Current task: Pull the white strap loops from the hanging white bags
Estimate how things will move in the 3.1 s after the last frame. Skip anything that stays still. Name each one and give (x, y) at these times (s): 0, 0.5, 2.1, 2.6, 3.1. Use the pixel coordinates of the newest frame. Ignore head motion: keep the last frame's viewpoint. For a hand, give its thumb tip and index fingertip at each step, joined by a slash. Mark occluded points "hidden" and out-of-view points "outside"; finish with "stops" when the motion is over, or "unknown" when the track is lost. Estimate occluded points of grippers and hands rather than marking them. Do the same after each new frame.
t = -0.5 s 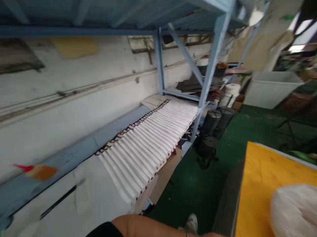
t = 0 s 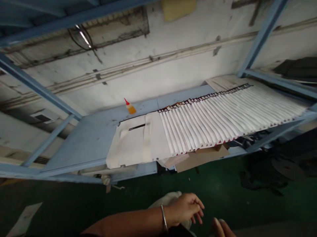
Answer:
white bag panel with zipper and straps: (139, 140) (139, 140) (129, 139) (94, 143) (93, 144)
left hand: (201, 210)/(204, 210) (130, 151)/(133, 148) (98, 138)/(98, 142) (63, 148)/(62, 151) (58, 154)/(59, 156)

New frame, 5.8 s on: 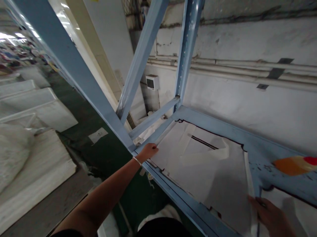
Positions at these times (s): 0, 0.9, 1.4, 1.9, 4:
white bag panel with zipper and straps: (202, 169) (200, 172) (196, 171) (191, 162) hidden
white bag panel with zipper and straps: (296, 214) (296, 214) (296, 214) (296, 214) (201, 176)
left hand: (156, 150)/(156, 153) (152, 148)/(149, 147) (148, 145)/(147, 146) (170, 150)/(167, 147) (155, 150)/(154, 154)
right hand: (251, 199)/(248, 201) (241, 196)/(247, 206) (233, 200)/(237, 205) (281, 233)/(276, 228) (248, 204)/(245, 201)

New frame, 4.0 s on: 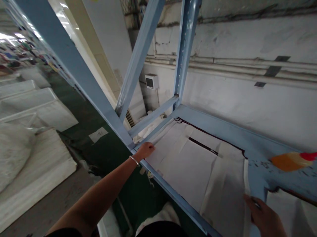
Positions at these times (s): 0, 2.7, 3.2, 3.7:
white bag panel with zipper and straps: (296, 214) (204, 179) (202, 175) (198, 168)
left hand: (154, 148)/(152, 152) (165, 140)/(164, 146) (157, 147)/(156, 151) (173, 149)/(170, 148)
right hand: (244, 199)/(240, 196) (266, 225)/(257, 215) (252, 216)/(249, 217) (281, 230)/(278, 228)

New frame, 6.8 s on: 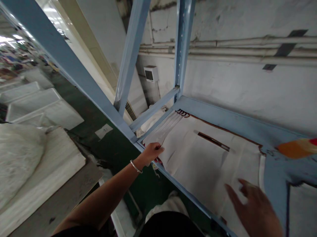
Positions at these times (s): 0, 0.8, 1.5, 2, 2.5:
white bag panel with brown zipper and straps: (208, 170) (194, 165) (205, 166) (203, 168) (199, 156)
left hand: (166, 149)/(161, 152) (176, 146)/(173, 144) (152, 148)/(153, 156) (154, 152)/(153, 155) unknown

